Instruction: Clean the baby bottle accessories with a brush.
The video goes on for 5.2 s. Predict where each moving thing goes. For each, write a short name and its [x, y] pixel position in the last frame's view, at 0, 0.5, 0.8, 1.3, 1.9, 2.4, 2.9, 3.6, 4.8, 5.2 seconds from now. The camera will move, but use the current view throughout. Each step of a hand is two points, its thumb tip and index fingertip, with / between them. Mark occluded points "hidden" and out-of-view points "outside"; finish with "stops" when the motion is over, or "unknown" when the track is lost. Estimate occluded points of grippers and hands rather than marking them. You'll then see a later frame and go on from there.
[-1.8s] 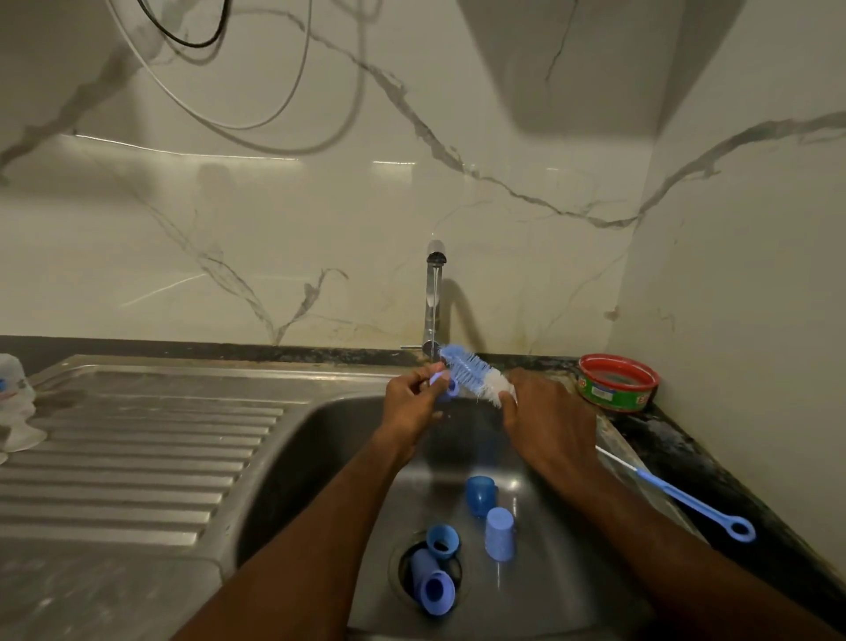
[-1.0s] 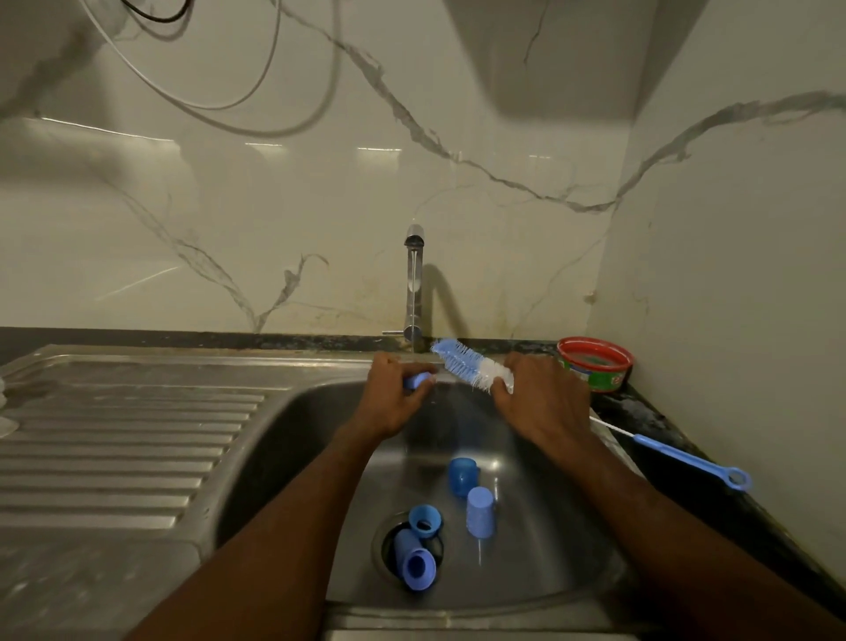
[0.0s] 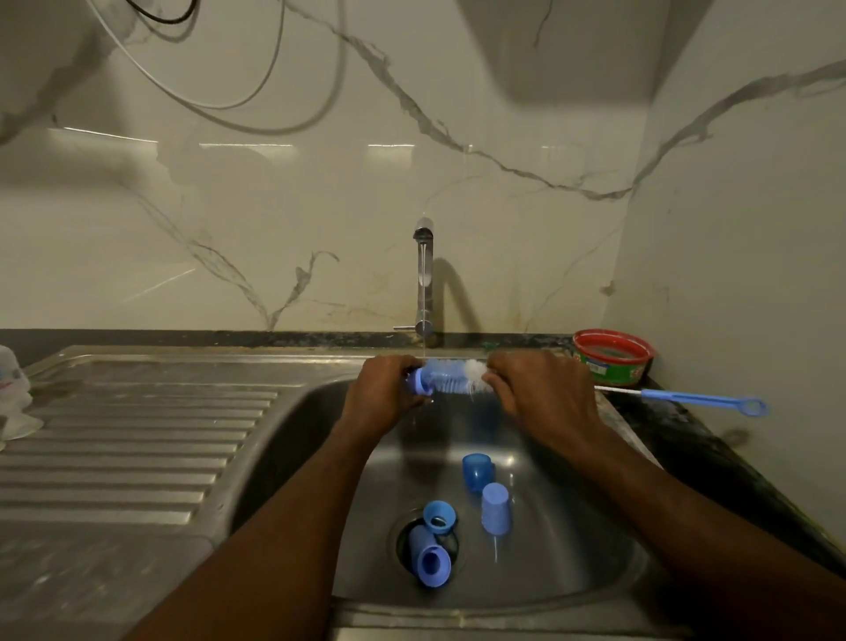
right hand: [481, 376]/[486, 371] [490, 375]/[498, 368] [467, 409]/[478, 373] [482, 393]/[483, 367] [482, 368]/[487, 367] [495, 364]/[505, 361] [480, 372]/[489, 370] [469, 383]/[472, 373] [478, 380]/[487, 376] [486, 388]/[496, 384]

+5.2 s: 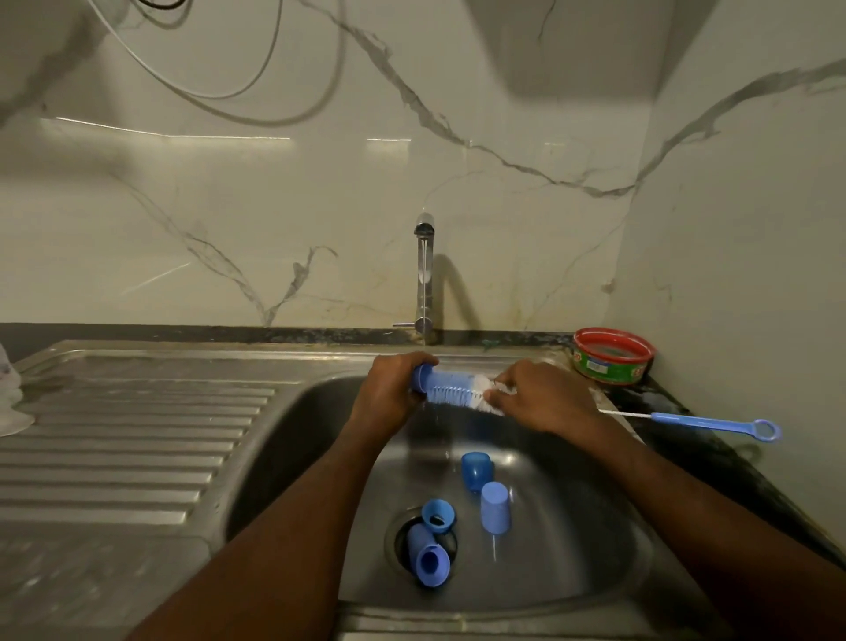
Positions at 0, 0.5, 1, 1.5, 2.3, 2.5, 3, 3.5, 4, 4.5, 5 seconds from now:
blue and white bottle brush: [472, 391] [463, 382] [479, 368] [479, 385] [490, 414] [487, 418] [482, 437] [477, 432] [459, 428] [370, 395] [50, 417]
periwinkle bottle screw ring: [422, 379] [415, 386] [420, 376] [422, 374] [428, 373] [446, 379] [423, 413] [385, 468] [385, 435] [289, 383] outside
left hand: [433, 394]/[433, 361] [433, 401]/[429, 372] [433, 393]/[428, 361] [439, 393]/[431, 357] [438, 373]/[425, 365] [453, 385]/[453, 360] [437, 416]/[429, 412] [394, 466]/[376, 449] [387, 442]/[365, 427] [302, 392]/[273, 381] outside
right hand: [486, 387]/[497, 382] [475, 376]/[483, 372] [492, 362]/[505, 361] [489, 384]/[503, 387] [504, 408]/[515, 402] [501, 412]/[513, 405] [501, 430]/[507, 418] [491, 428]/[502, 418] [487, 428]/[490, 414] [391, 399]/[405, 391] [72, 416]/[103, 407]

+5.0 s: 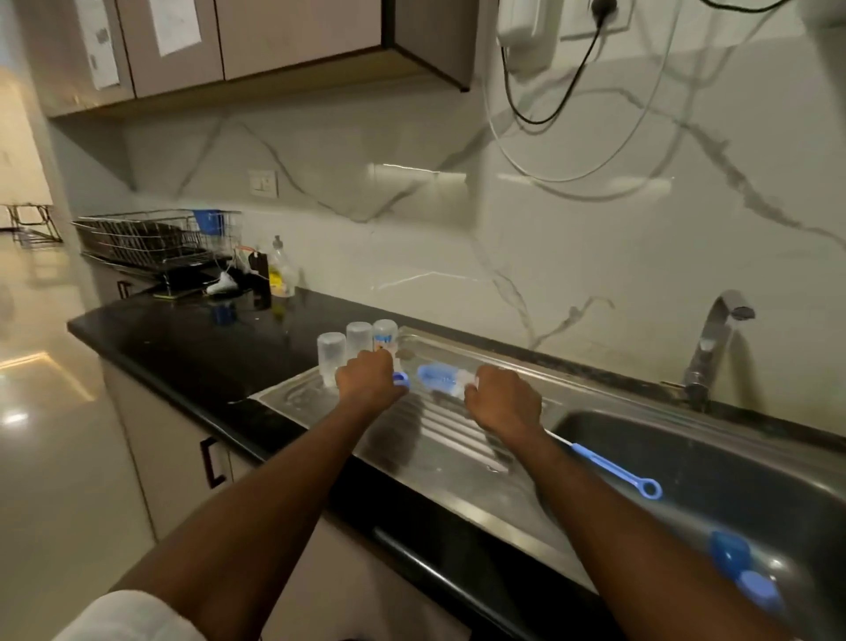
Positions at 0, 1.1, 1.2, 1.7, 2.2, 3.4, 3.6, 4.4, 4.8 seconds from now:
blue and white bottle brush: [456, 382] [605, 406] [649, 419] [717, 508] [746, 510] [742, 413] [748, 437] [760, 418] [767, 415]
sky-blue bottle screw ring: [680, 574] [680, 574] [680, 574] [680, 573] [689, 546] [723, 426] [694, 420] [729, 421] [732, 420]
left hand: [406, 383]/[385, 367] [560, 412]/[549, 392] [600, 427]/[589, 412] [663, 560]/[681, 551] [687, 542]/[683, 530] [724, 433]/[730, 437] [697, 424]/[695, 425] [723, 424]/[724, 423] [723, 419]/[726, 420]
right hand: [470, 386]/[476, 384] [626, 413]/[635, 412] [671, 428]/[683, 428] [741, 516]/[758, 515] [779, 519]/[785, 525] [753, 434]/[768, 424] [755, 444]/[766, 443] [779, 434]/[790, 426] [784, 435]/[798, 422]

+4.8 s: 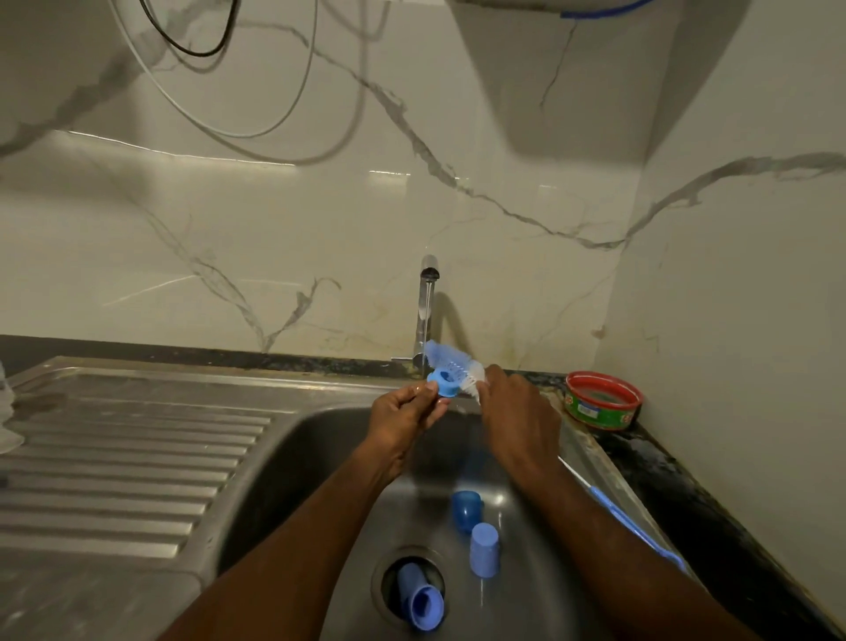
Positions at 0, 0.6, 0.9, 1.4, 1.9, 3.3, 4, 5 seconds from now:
blue and white bottle brush: [467, 371] [461, 392] [444, 386] [448, 384] [446, 378] [455, 383] [450, 392] [448, 379]
sky-blue bottle screw ring: [444, 383] [420, 385] [432, 401] [433, 395] [434, 389] [450, 411] [426, 401] [419, 389]
left hand: [435, 386]/[440, 385] [412, 387]/[416, 387] [435, 399]/[441, 400] [443, 400]/[445, 400] [438, 391]/[447, 392] [444, 397]/[458, 396] [417, 395]/[430, 391] [441, 393]/[445, 391]
right hand: [480, 388]/[489, 372] [473, 407]/[481, 389] [458, 403]/[464, 384] [461, 401]/[467, 381] [460, 393]/[468, 373] [468, 385]/[479, 389] [461, 397]/[472, 395] [466, 401]/[469, 371]

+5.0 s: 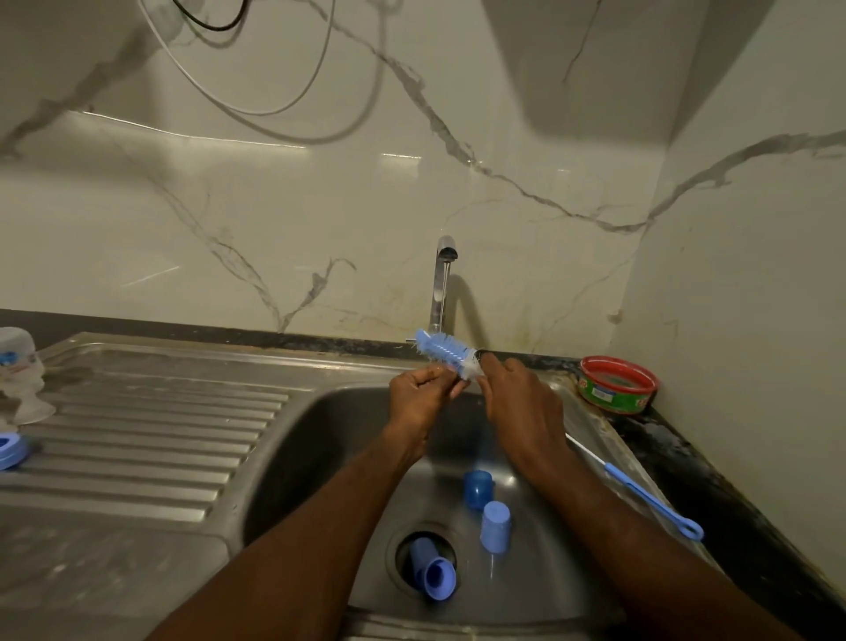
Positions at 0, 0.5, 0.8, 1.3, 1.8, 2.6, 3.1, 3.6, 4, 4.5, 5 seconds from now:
blue and white bottle brush: [464, 359] [463, 358] [475, 357] [477, 361] [460, 362] [499, 381] [485, 387] [491, 384] [490, 384] [483, 406] [472, 400]
sky-blue bottle screw ring: [434, 368] [430, 362] [466, 382] [458, 375] [436, 348] [443, 387] [436, 379] [440, 380] [436, 377] [435, 388] [427, 381]
left hand: [457, 373]/[460, 372] [424, 366]/[439, 362] [457, 372]/[471, 375] [445, 366]/[458, 366] [428, 363]/[438, 358] [457, 390]/[441, 379] [432, 358]/[441, 368] [437, 362]/[447, 381] [435, 362]/[441, 377] [438, 369]/[435, 385] [431, 362]/[430, 379]
right hand: [482, 381]/[485, 352] [483, 368]/[492, 363] [490, 366]/[501, 360] [486, 369]/[498, 359] [480, 372]/[489, 361] [515, 390]/[524, 378] [500, 393]/[508, 378] [507, 387]/[518, 375] [503, 386]/[517, 379] [496, 407]/[509, 401] [486, 401]/[495, 397]

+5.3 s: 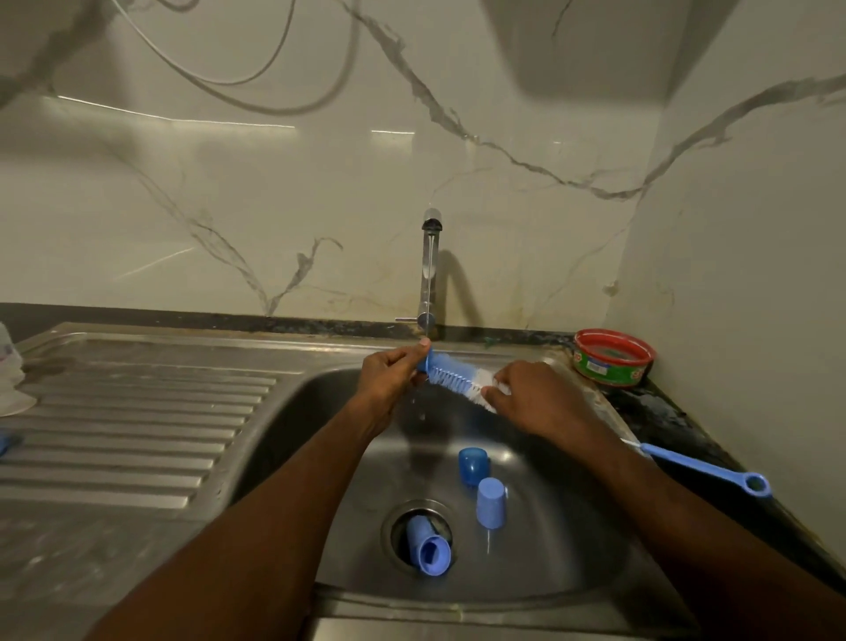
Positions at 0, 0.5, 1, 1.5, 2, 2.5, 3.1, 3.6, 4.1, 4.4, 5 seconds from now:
blue and white bottle brush: [473, 382] [468, 382] [472, 361] [475, 371] [469, 367] [476, 367] [462, 386] [474, 366] [484, 376] [474, 365] [466, 385]
left hand: [427, 346]/[428, 358] [422, 344]/[426, 361] [420, 342]/[427, 360] [419, 340]/[426, 355] [420, 341]/[427, 353] [419, 341]/[425, 355] [417, 344]/[421, 357] [422, 342]/[428, 353] [431, 346]/[438, 359] [418, 339]/[429, 357] [415, 332]/[424, 347]
right hand: [486, 383]/[495, 377] [482, 383]/[492, 381] [486, 360]/[495, 355] [494, 402]/[492, 352] [485, 370]/[484, 354] [490, 363]/[494, 363] [472, 382]/[480, 380] [486, 363]/[493, 363] [495, 376]/[503, 372] [486, 362]/[493, 357] [475, 385]/[484, 378]

